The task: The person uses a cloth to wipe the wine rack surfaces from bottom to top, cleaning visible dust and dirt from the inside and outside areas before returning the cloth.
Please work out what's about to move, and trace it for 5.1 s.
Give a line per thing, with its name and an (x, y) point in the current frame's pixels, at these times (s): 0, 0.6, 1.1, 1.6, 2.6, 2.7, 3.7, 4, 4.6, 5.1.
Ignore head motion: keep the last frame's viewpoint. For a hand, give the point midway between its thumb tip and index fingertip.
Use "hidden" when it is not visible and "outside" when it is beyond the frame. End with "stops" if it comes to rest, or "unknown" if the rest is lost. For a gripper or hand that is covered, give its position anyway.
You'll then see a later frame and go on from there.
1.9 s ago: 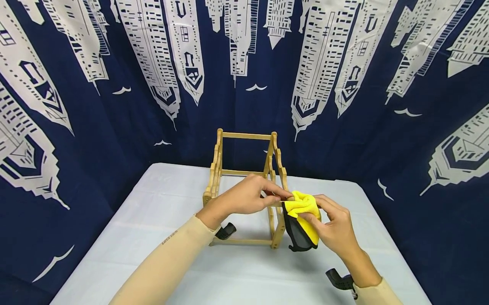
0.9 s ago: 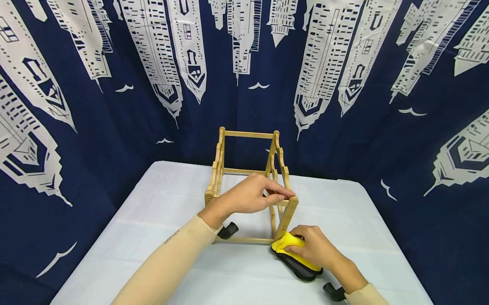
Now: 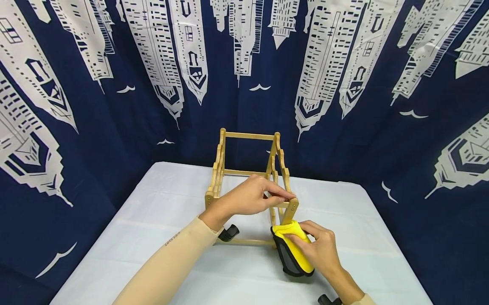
yellow and grey cloth: (293, 247) (297, 226) (294, 224) (287, 243) (292, 245) (294, 235) (326, 218) (328, 219) (322, 220) (319, 221)
left hand: (294, 199) (293, 198) (292, 197) (292, 197) (295, 199) (295, 198) (303, 203) (300, 206) (281, 203) (263, 205)
right hand: (295, 230) (303, 211) (302, 211) (293, 230) (295, 227) (300, 219) (338, 205) (339, 206) (331, 209) (327, 211)

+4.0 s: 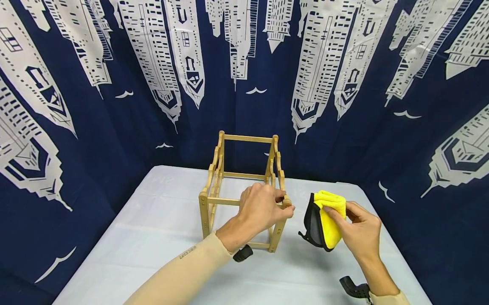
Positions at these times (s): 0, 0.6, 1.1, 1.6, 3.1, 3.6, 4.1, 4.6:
wooden wine rack: (246, 190) (238, 189) (241, 187) (249, 189) (256, 188) (259, 188) stops
yellow and grey cloth: (324, 219) (319, 220) (316, 221) (311, 223) (309, 220) (304, 222) (264, 232) (225, 222)
left hand: (296, 206) (278, 204) (260, 206) (245, 208) (232, 200) (226, 195) (226, 192) (219, 187)
right hand: (335, 206) (327, 209) (323, 211) (318, 212) (314, 211) (309, 215) (268, 226) (231, 211)

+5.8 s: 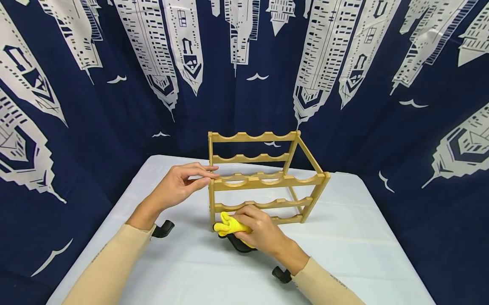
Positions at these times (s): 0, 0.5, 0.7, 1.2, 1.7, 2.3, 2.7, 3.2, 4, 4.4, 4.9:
yellow and grey cloth: (233, 231) (225, 231) (225, 231) (231, 231) (235, 234) (230, 240) (228, 238) (233, 239) (264, 235) (275, 234) (296, 232)
right hand: (236, 225) (226, 225) (226, 226) (235, 227) (239, 228) (228, 232) (229, 232) (236, 235) (267, 231) (279, 230) (300, 226)

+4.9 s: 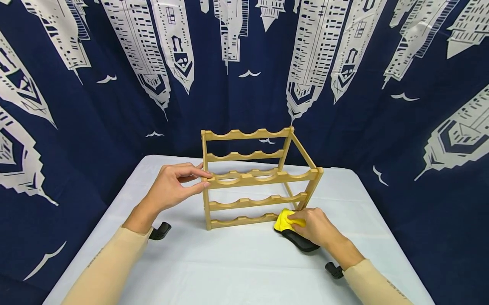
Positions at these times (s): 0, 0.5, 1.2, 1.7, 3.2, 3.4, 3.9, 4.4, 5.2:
yellow and grey cloth: (291, 228) (296, 227) (270, 225) (235, 223) (231, 216) (235, 216) (242, 216) (256, 216) (272, 211)
right hand: (295, 222) (300, 219) (275, 222) (241, 220) (237, 209) (240, 213) (248, 211) (263, 204) (279, 206)

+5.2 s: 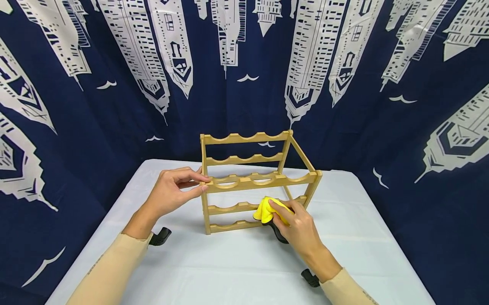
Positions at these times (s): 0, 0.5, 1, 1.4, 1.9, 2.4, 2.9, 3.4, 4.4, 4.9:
yellow and grey cloth: (270, 214) (281, 215) (289, 215) (300, 208) (304, 208) (272, 207) (227, 204) (212, 201) (227, 199) (235, 197)
right hand: (278, 209) (290, 203) (298, 204) (307, 202) (313, 200) (281, 200) (236, 195) (217, 195) (231, 192) (240, 189)

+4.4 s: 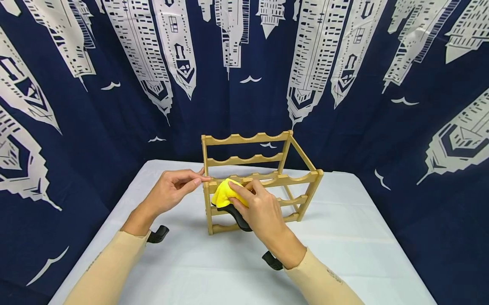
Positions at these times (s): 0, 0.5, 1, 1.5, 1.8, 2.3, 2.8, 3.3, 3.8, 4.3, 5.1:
yellow and grey cloth: (230, 200) (237, 197) (248, 195) (258, 196) (258, 196) (266, 196) (279, 192) (296, 192) (312, 186) (322, 186) (325, 193)
right hand: (234, 192) (242, 190) (255, 184) (266, 185) (265, 188) (272, 189) (287, 182) (305, 180) (322, 177) (332, 176) (334, 186)

